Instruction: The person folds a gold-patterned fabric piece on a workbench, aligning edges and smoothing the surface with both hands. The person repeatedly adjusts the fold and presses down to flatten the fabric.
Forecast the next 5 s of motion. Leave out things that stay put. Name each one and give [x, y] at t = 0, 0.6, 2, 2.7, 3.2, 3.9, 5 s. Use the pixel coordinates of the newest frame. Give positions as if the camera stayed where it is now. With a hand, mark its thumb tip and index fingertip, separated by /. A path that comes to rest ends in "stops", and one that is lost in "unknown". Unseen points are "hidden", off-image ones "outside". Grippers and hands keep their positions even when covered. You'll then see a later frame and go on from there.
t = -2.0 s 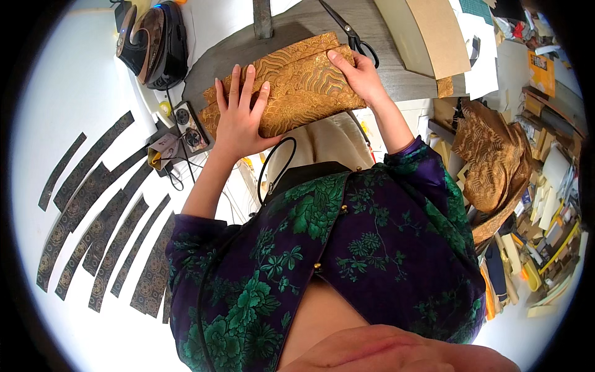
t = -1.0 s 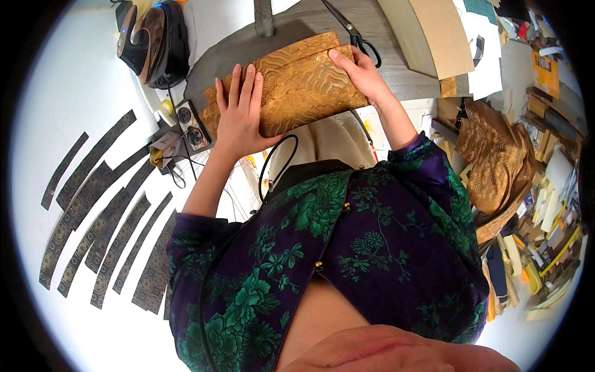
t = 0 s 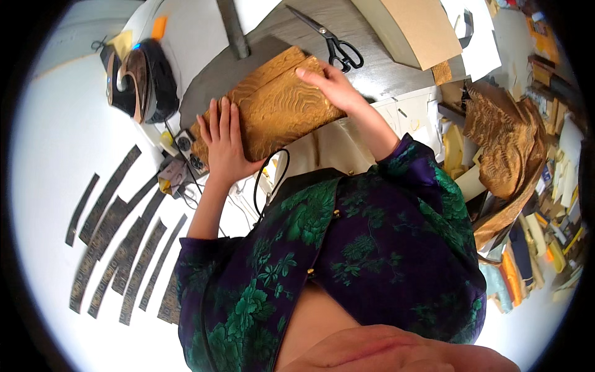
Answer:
folded gold-patterned fabric piece: [268, 107] [271, 107] [268, 109] [261, 118] stops
left hand: [268, 152]/[234, 103] [257, 164]/[223, 114] [266, 158]/[231, 106] [276, 155]/[244, 102] [275, 152]/[247, 103] [274, 151]/[253, 105] [274, 150]/[256, 104]
right hand: [297, 73]/[303, 65] [312, 82]/[304, 66] [337, 77]/[308, 48] [282, 128]/[261, 99] [305, 139]/[265, 110] [304, 137]/[266, 112] [289, 143]/[244, 101]

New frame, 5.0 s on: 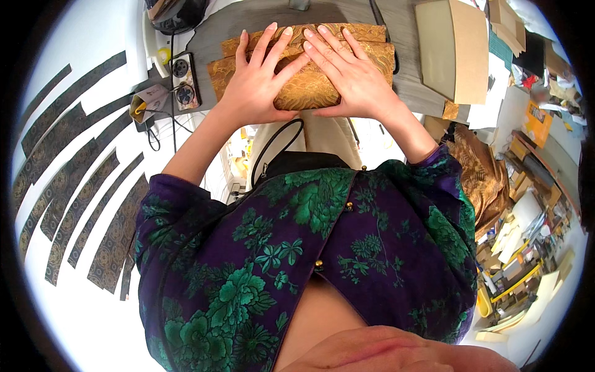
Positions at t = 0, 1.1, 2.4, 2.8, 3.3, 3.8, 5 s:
left hand: [292, 110]/[308, 54] [284, 109]/[269, 58] [254, 119]/[246, 107] [265, 118]/[260, 108] [265, 119]/[261, 108] [264, 117]/[259, 108] [295, 96]/[289, 39]

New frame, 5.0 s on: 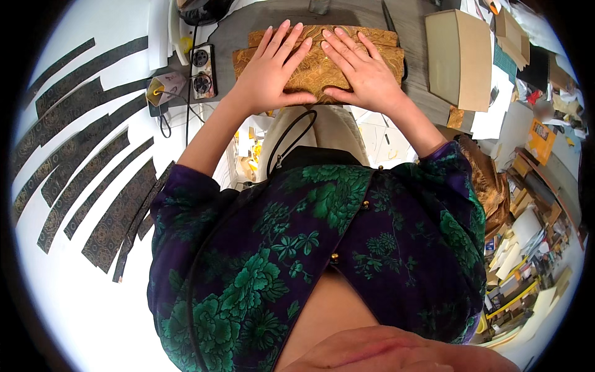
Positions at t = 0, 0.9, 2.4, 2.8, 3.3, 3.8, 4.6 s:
left hand: [311, 92]/[311, 38] [302, 101]/[313, 48] [303, 100]/[307, 41] unknown
right hand: [326, 88]/[324, 44] [344, 76]/[347, 40] [319, 82]/[310, 45] [319, 81]/[330, 26] [318, 81]/[330, 24] [336, 104]/[327, 57] [335, 103]/[332, 58]

